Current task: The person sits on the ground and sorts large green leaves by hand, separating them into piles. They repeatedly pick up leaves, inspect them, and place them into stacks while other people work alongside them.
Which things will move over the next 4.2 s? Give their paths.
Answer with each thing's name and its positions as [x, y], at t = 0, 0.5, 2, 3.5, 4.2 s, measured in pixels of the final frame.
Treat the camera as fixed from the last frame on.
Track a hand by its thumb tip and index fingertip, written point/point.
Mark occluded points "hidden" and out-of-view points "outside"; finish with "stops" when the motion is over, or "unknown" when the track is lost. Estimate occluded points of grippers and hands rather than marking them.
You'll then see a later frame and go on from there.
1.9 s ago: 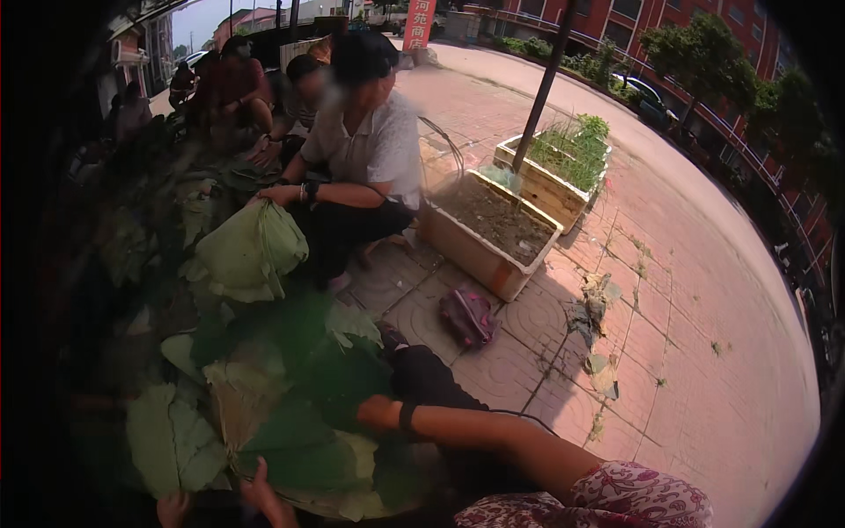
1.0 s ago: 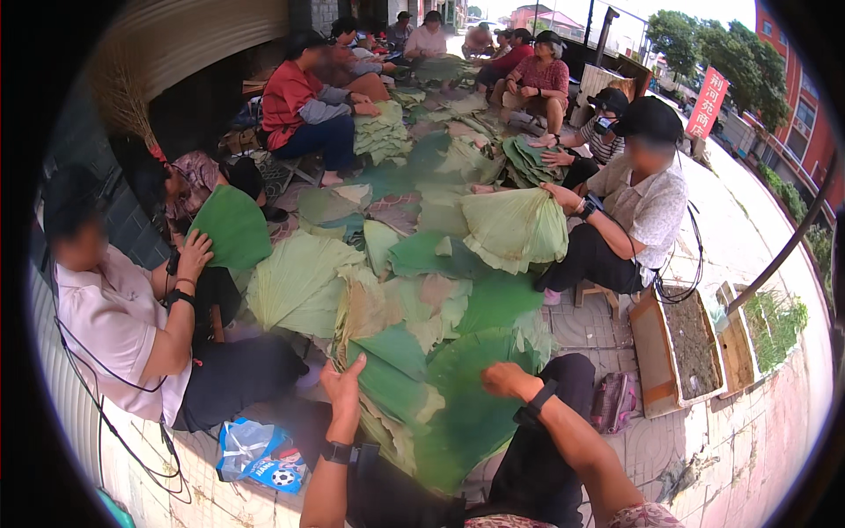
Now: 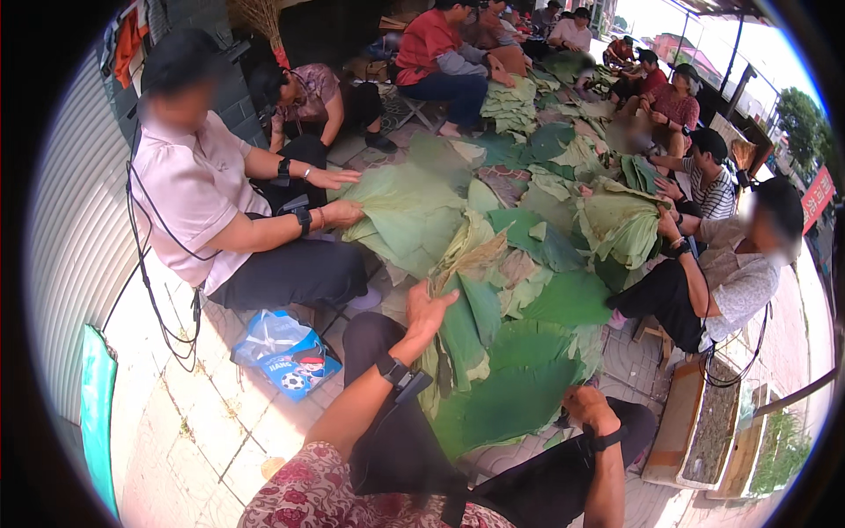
bundle of folded green and tan lotus leaves: [465, 310] [436, 321] [394, 180] [358, 116] [358, 116]
large round green lotus leaf: [508, 389] [506, 383] [492, 384] [505, 357] [509, 349]
left hand: [453, 294]/[443, 283] [422, 289]/[412, 277] [401, 285]/[386, 273] [497, 342]/[498, 332] [474, 322]/[467, 313]
right hand: [564, 403]/[566, 401] [557, 397]/[560, 398] [531, 412]/[544, 411] [505, 370]/[512, 343] [569, 330]/[576, 317]

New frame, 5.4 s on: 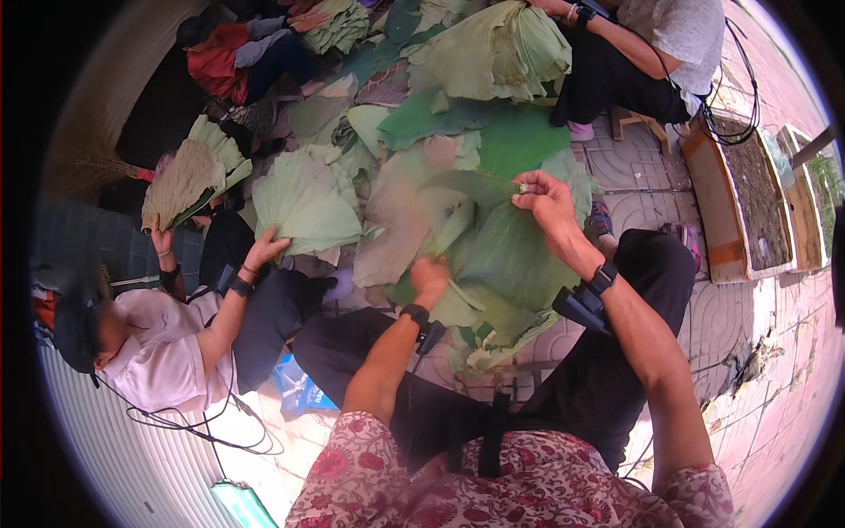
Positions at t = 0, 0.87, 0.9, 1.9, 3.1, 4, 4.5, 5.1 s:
large round green lotus leaf: [475, 244] [442, 253] [442, 251] [437, 265] [437, 268] [416, 278] [423, 258] [405, 248]
yellowish-green lotus leaf: [504, 236] [504, 236] [504, 236] [504, 236] [504, 236] [504, 236] [504, 236] [536, 253]
left hand: [442, 259]/[428, 258] [427, 252]/[433, 247] [426, 251]/[432, 247] [444, 277]/[444, 264] [391, 316]/[387, 306] [408, 297]/[421, 276] [406, 272]/[407, 263] [392, 264]/[392, 253]
right hand: [514, 201]/[511, 185] [449, 264]/[439, 248] [450, 265]/[438, 250] [465, 298]/[455, 288] [674, 130]/[668, 131] [433, 321]/[415, 278] [443, 318]/[425, 289] [566, 292]/[573, 287]

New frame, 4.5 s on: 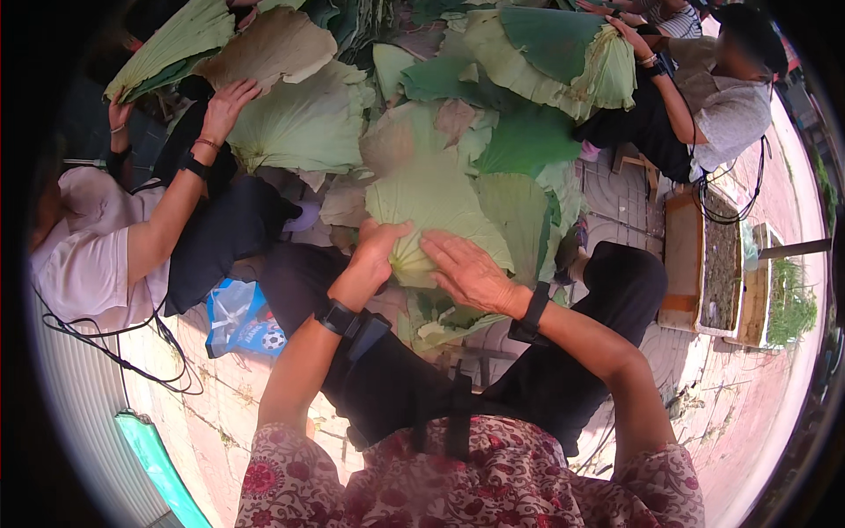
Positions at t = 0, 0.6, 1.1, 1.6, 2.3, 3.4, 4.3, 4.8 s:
large round green lotus leaf: [433, 211] [418, 194] [415, 186] [480, 159] hidden hidden hidden hidden
yellowish-green lotus leaf: [515, 224] [509, 243] [492, 233] [556, 244] [547, 217] [514, 205] [486, 192] [463, 200]
left hand: [407, 219]/[408, 211] [401, 206]/[399, 195] [404, 205]/[403, 193] [452, 231]/[449, 210] [445, 216]/[441, 202] [491, 237]/[493, 241] [462, 242]/[466, 232] [459, 230]/[457, 230]
right hand: [437, 279]/[429, 243] [529, 291]/[536, 289] [508, 276]/[503, 278] [492, 241]/[498, 233] [491, 219]/[494, 217] [507, 233]/[498, 230] [492, 236]/[500, 246] [471, 237]/[459, 226]

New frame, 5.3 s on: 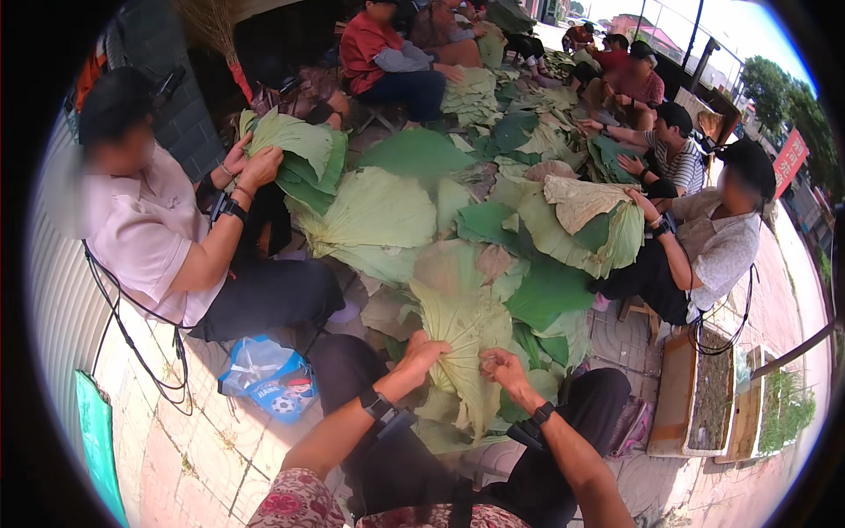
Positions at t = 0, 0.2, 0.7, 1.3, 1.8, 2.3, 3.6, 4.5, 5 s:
yellowish-green lotus leaf: [462, 337] [454, 327] [433, 316] [440, 310] [434, 317] [426, 313] [438, 311] [457, 301] [471, 303]
green lotus leaf with pale underside: hidden hidden hidden hidden hidden hidden hidden [545, 359] [566, 322]
left hand: [444, 346]/[438, 342] [426, 330]/[418, 325] [411, 323]/[407, 316] [417, 315]/[412, 310] [418, 314]/[412, 311] [411, 323]/[410, 315] [425, 336]/[421, 327] [411, 312]/[407, 306] [453, 330]/[453, 320]
right hand: [483, 366]/[478, 358] [499, 397]/[498, 394] [530, 400]/[533, 386] [525, 375]/[530, 371] [506, 386]/[504, 388] [490, 418]/[487, 407] [440, 426]/[438, 415] [565, 312]/[559, 309] [594, 292]/[592, 288]

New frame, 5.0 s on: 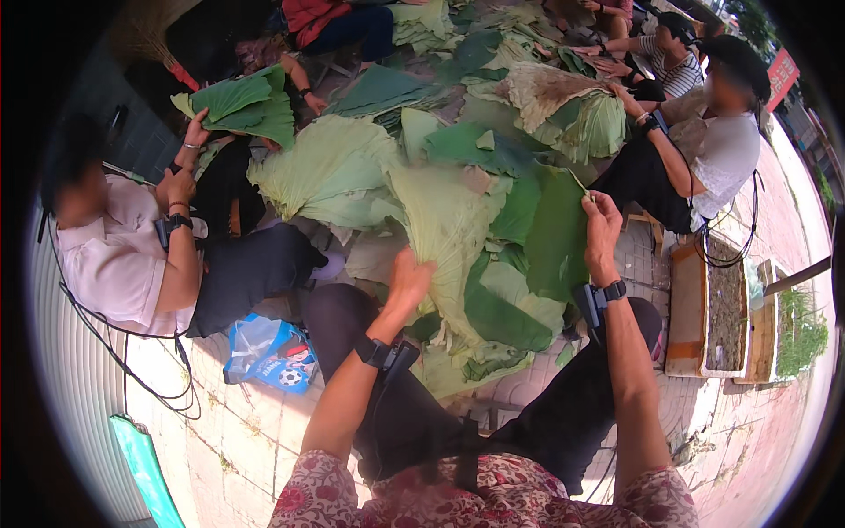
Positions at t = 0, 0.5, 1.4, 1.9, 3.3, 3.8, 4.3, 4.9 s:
green lotus leaf with pale underside: [557, 238] [491, 254] [407, 237] [413, 246] [448, 250] [450, 252] [452, 229] [452, 246]
dark green folded lotus leaf: [508, 306] [508, 306] [508, 306] [490, 287] [532, 275] [514, 215] [486, 209] [479, 227]
left hand: [431, 264]/[431, 253] [454, 256]/[457, 252] [388, 243]/[383, 234] [397, 241]/[387, 240] [425, 251]/[419, 239] [440, 258]/[433, 248] [461, 272]/[456, 261] [468, 254]/[466, 251]
right hand: [583, 201]/[581, 197] [472, 256]/[467, 246] [535, 326]/[538, 312] [511, 299]/[513, 297] [545, 304]/[553, 298] [548, 239]/[550, 239] [466, 262]/[471, 267] [477, 271]/[463, 257]

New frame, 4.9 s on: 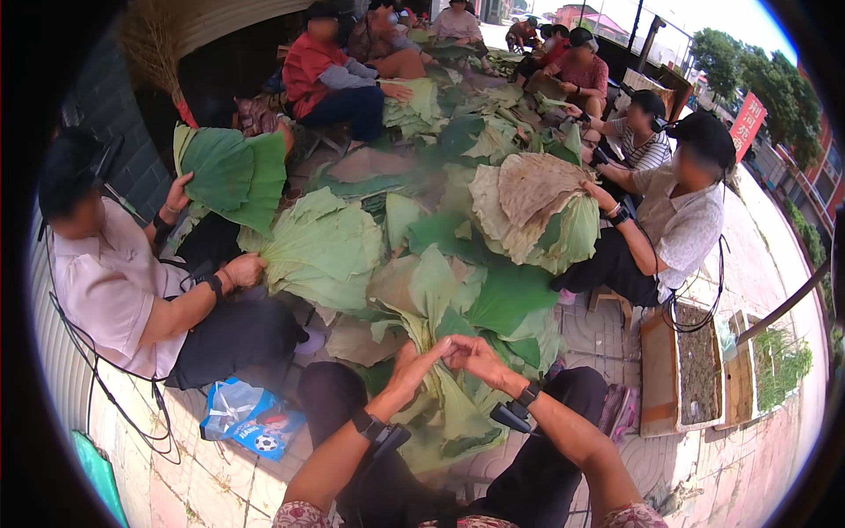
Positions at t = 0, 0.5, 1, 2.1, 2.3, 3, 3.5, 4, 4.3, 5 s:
green lotus leaf with pale underside: [429, 337] [420, 351] [420, 367] [421, 349] [415, 351] [410, 349] [421, 350] [427, 344] [442, 309] hidden
dark green folded lotus leaf: [456, 323] [453, 324] [460, 350] [454, 348] [450, 345] [445, 345] [458, 348] [459, 354] [457, 351] [491, 346]
left hand: [443, 344]/[441, 341] [425, 368]/[421, 351] [426, 376]/[420, 359] [422, 364]/[420, 345] [418, 363]/[413, 348] [416, 361]/[410, 345] [428, 363]/[423, 344] [431, 360]/[426, 344] [422, 349]/[418, 327] [466, 336]/[467, 325]
right hand: [451, 359]/[438, 346] [446, 369]/[431, 352] [460, 376]/[444, 361] [472, 390]/[464, 378] [470, 393]/[466, 384] [468, 395]/[464, 389] [478, 400]/[476, 395] [493, 403]/[491, 397] [468, 386]/[467, 378] [476, 393]/[475, 384]

